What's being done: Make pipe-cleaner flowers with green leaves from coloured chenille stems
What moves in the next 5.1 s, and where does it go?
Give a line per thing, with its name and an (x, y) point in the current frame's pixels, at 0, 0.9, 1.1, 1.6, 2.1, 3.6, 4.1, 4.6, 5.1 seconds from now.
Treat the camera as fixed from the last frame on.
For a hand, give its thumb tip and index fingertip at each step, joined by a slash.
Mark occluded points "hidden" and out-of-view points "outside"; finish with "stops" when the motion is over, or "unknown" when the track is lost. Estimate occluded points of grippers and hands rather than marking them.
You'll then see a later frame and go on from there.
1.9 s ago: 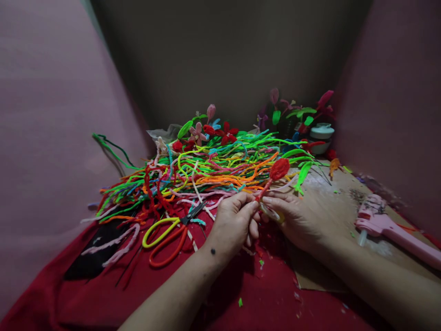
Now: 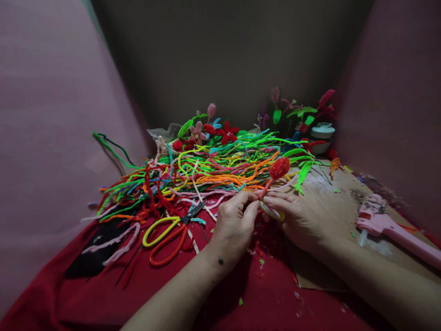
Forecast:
red pipe-cleaner tulip: (278, 171) (288, 172) (289, 175) (283, 169) (282, 170) (284, 170) (282, 170) (288, 170) (295, 176)
left hand: (259, 203)/(266, 208) (261, 206)/(263, 203) (257, 204)/(262, 202) (260, 200)/(263, 211) (262, 201)/(263, 217) (260, 203)/(265, 207) (263, 202)/(264, 215) (264, 206)/(267, 217) (257, 204)/(263, 208)
right hand: (265, 201)/(260, 202) (265, 200)/(266, 198) (264, 201)/(265, 201) (264, 202)/(259, 194) (264, 201)/(255, 193) (262, 201)/(258, 197) (263, 203)/(255, 196) (265, 201)/(258, 198) (264, 200)/(262, 203)

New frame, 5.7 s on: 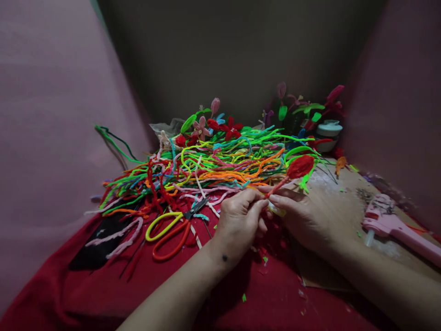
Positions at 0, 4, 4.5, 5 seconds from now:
red pipe-cleaner tulip: (298, 169) (323, 164) (314, 166) (310, 168)
green pipe-cleaner leaf: (307, 177) hidden (279, 147) (293, 166)
small yellowish clear tape roll: (277, 209) (296, 224) (293, 208) (292, 213)
right hand: (270, 199)/(268, 198) (314, 221)/(297, 222) (289, 194)/(276, 191) (285, 199)/(286, 214)

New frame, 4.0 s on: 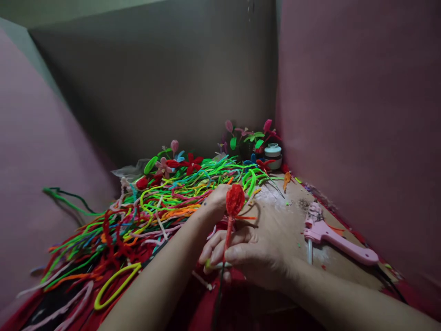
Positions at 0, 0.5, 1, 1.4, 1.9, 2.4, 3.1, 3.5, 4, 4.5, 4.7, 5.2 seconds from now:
red pipe-cleaner tulip: (234, 203) (240, 200) (235, 203) (233, 202) (239, 205) (242, 208) (235, 202) (231, 201) (234, 197) (237, 199) (231, 197) (237, 193)
green pipe-cleaner leaf: hidden (203, 193) (221, 204) (223, 206) (225, 209) (228, 208) (224, 218) (232, 216) (238, 210) (245, 213) (242, 208) (228, 208)
small yellowish clear tape roll: (209, 266) (228, 242) (225, 248) hidden hidden hidden hidden hidden hidden hidden hidden hidden
right hand: (225, 258)/(209, 264) (224, 229)/(215, 227) (220, 235)/(221, 250) (219, 236)/(224, 252) (218, 236)/(210, 236) (215, 242)/(207, 238) (218, 242)/(209, 235) (215, 246)/(207, 237) (217, 237)/(212, 237) (220, 239)/(218, 235) (220, 241)/(213, 232) (219, 241)/(213, 232)

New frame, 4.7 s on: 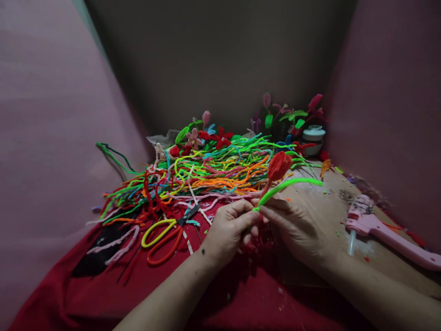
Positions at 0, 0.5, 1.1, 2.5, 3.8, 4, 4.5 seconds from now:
red pipe-cleaner tulip: (278, 169) (290, 164) (286, 173) (282, 171) (288, 169) (288, 172) (294, 164)
green pipe-cleaner leaf: (289, 182) (276, 179) (269, 179) (271, 192) (296, 186) (293, 188) (279, 177)
left hand: (262, 212)/(260, 222) (265, 216)/(265, 223) (261, 215)/(260, 227) (259, 219)/(259, 231) (261, 214)/(262, 223) (259, 217)/(261, 223) (264, 217)/(261, 228)
right hand: (261, 210)/(253, 201) (265, 209)/(257, 200) (261, 212)/(257, 204) (261, 215)/(253, 207) (262, 210)/(259, 203) stops

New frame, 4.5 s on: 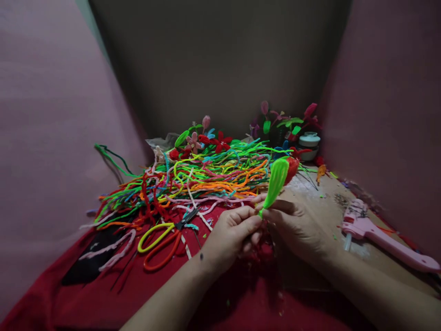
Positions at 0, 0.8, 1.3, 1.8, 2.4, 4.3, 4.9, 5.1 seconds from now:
red pipe-cleaner tulip: (291, 168) (285, 172) (290, 176) (285, 176) (277, 172) (276, 169) stops
green pipe-cleaner leaf: (277, 180) (269, 181) (275, 181) (271, 187) (277, 187) (277, 181) stops
left hand: (263, 219)/(260, 231) (265, 221)/(262, 232) (262, 221)/(265, 230) (255, 223)/(259, 227) (260, 217)/(262, 229) (261, 218)/(262, 230) (260, 220)/(261, 233) (260, 222)/(263, 230)
right hand: (265, 213)/(261, 206) (262, 218)/(255, 205) (262, 215)/(258, 206) (260, 214)/(257, 206) (260, 217)/(250, 208) (260, 215)/(252, 206) stops

